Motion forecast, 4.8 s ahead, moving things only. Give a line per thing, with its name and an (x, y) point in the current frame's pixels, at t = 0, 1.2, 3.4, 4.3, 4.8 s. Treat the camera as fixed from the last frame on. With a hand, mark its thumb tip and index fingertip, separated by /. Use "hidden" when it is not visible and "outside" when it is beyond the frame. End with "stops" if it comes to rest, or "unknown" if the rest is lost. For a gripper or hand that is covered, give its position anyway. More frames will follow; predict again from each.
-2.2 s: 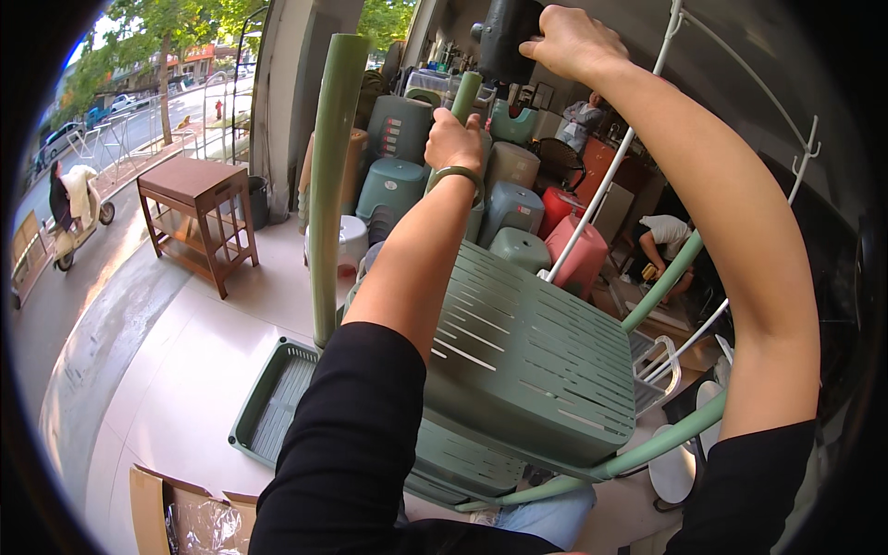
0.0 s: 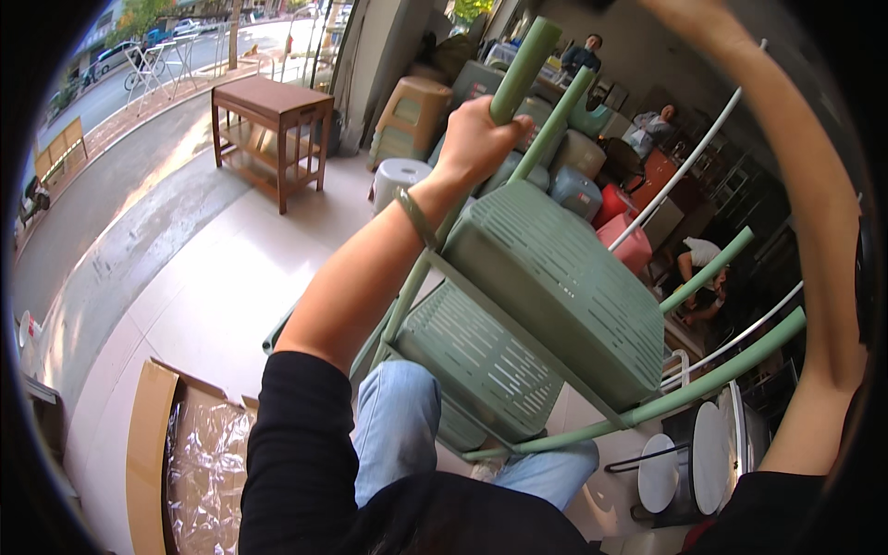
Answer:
green slotted basket tray: (277, 337) (277, 337) (342, 322) (283, 266) (213, 12)
green tiered plastic rack: (548, 305) (526, 321) (525, 287) stops
left hand: (529, 120)/(511, 124) (499, 160)/(482, 173) (334, 279)/(327, 272) (274, 362)/(267, 354) (117, 194)/(108, 182)
right hand: outside (765, 377)/(764, 357) (591, 386)/(595, 383) (506, 384)/(502, 384) (768, 251)/(677, 130)

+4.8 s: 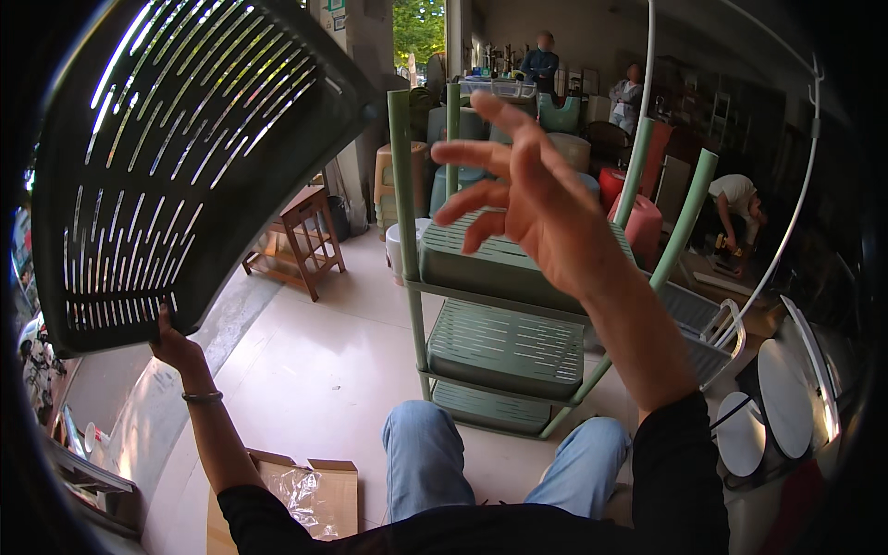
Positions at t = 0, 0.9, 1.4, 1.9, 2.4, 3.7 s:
green slotted basket tray: (187, 160) (557, 22) (540, 60) (537, 74) (547, 85) (572, 96)
left hand: (162, 308)/(152, 300) (422, 25)/(414, 20) (446, 64)/(445, 63) (444, 77)/(442, 69) (435, 82)/(433, 74) (410, 73)/(406, 73)
right hand: (541, 153)/(478, 109) (695, 54)/(698, 57) (675, 89)/(684, 83) (681, 104)/(687, 100) (682, 119)/(686, 118) (646, 122)/(651, 113)

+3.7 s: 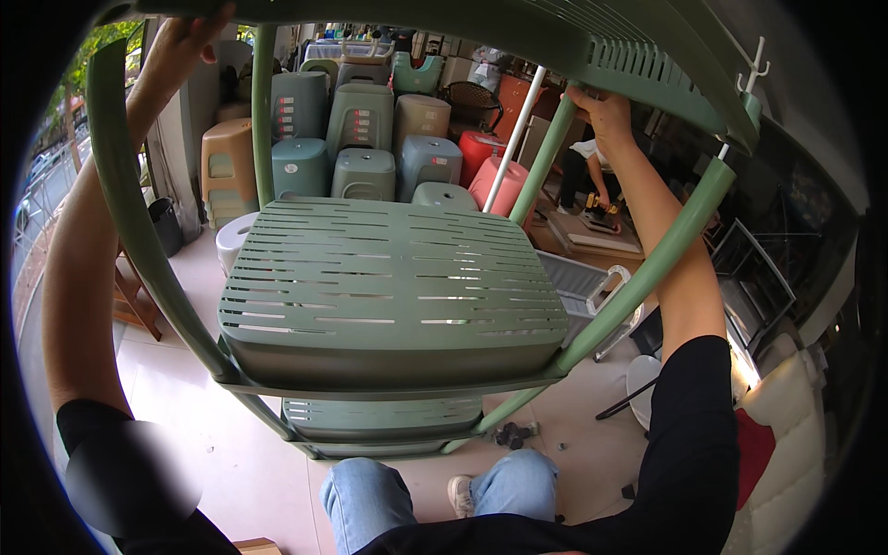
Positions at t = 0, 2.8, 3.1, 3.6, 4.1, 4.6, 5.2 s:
green slotted basket tray: (513, 25) (604, 63) outside outside outside (169, 9) (172, 9)
green tiered plastic rack: (393, 312) (391, 315) (399, 309) (390, 326) (344, 376) (310, 390) (296, 396)
left hand: (216, 20)/(214, 22) (220, 38)/(223, 28) (104, 63)/(158, 22) unknown
right hand: (568, 87)/(573, 76) (751, 146)/(712, 150) (740, 143)/(703, 153) (724, 140)/(697, 150) unknown

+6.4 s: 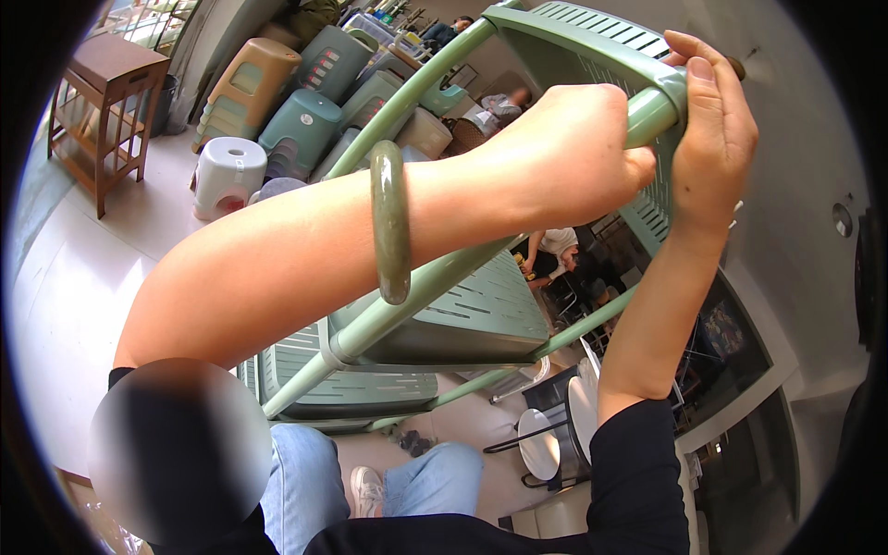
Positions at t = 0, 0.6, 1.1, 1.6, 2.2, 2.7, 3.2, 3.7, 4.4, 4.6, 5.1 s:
green slotted basket tray: (604, 72) (609, 65) (613, 62) (647, 92) (590, 65) (628, 98) (618, 93) stops
green tiered plastic rack: (437, 326) (444, 335) (445, 341) (460, 367) (422, 308) (417, 297) (407, 255) (406, 252) (402, 246) (398, 250) (402, 261)
left hand: (633, 158)/(598, 155) (642, 158)/(610, 163) (625, 158)/(596, 163) (644, 160)/(603, 167) (611, 158)/(581, 165) (448, 64)/(432, 21) (483, 50)/outside (476, 32)/outside (483, 9)/outside stops
right hand: (698, 58)/(668, 41) (696, 50)/(662, 16) (695, 55)/(664, 28) (692, 51)/(675, 38) (688, 60)/(671, 47) (583, 173)/(586, 147) (511, 61)/(525, 44) (458, 34)/(455, 35) (453, 14)/(461, 34) (453, 13)/(458, 35) (440, 20)/(439, 39)

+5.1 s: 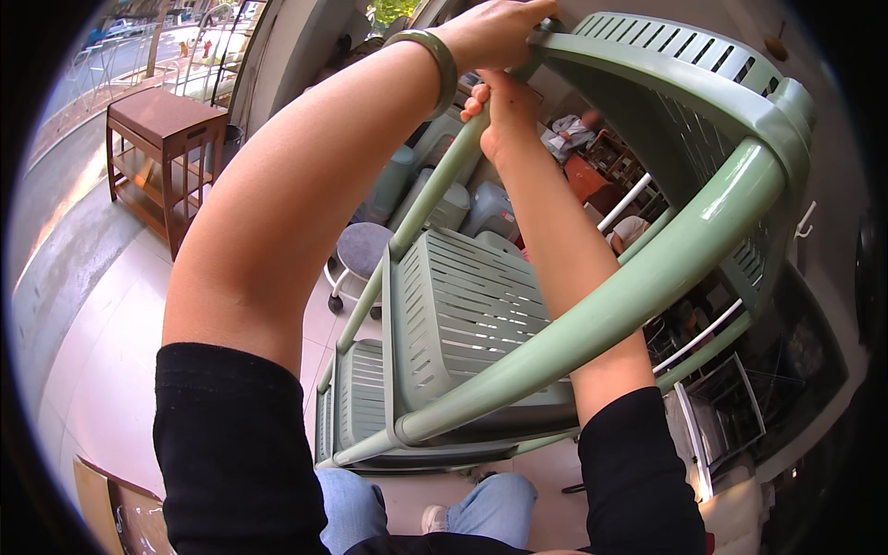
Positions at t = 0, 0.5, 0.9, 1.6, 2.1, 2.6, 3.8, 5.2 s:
green slotted basket tray: (687, 118) (437, 242) stops
green tiered plastic rack: (472, 333) (532, 383) (490, 354) (384, 338) (505, 405) (429, 382) (426, 406) (426, 406)
small green plastic cap: hidden hidden hidden (514, 482) (514, 482) (514, 482) (505, 468) (472, 453)
small green plastic cap: hidden hidden hidden (469, 469) (469, 469) (469, 469) (469, 469) (437, 452)
left hand: (529, 41)/(553, 17) (486, 57)/(512, 22) (405, 409)/(399, 349) (309, 254)/(281, 206) (617, 395)/(598, 386) (559, 378)/(544, 363) (453, 516)/(446, 517) (448, 457)/(445, 450)
right hand: (482, 57)/(487, 79) (551, 251)/(571, 227) (644, 366)/(639, 361) (614, 476)/(608, 470) outside (470, 549)/(465, 554) (497, 469)/(503, 464) (472, 458)/(474, 454)

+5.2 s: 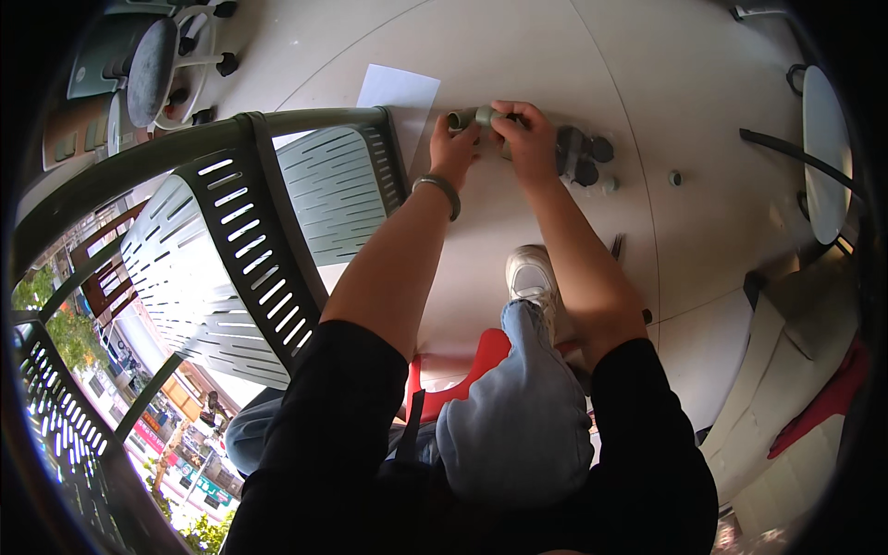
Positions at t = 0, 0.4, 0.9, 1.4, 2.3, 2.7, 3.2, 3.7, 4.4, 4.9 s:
small green plastic cap: hidden (497, 190) (472, 212) (528, 183) hidden hidden hidden hidden hidden hidden
small green plastic cap: (487, 117) (507, 177) (508, 208) (581, 160) hidden hidden hidden hidden hidden hidden
small green plastic cap: (455, 122) (486, 142) (477, 168) (559, 123) hidden hidden hidden hidden hidden hidden
small green plastic cap: hidden (553, 216) (526, 215) (605, 181) hidden hidden hidden hidden hidden hidden
left hand: (468, 129)/(461, 115) (459, 150)/(502, 139) (451, 177)/(497, 162) (536, 115)/(584, 123) unknown
right hand: (499, 122)/(501, 109) (557, 177)/(556, 170) (589, 318)/(593, 328) (570, 318)/(589, 328) unknown

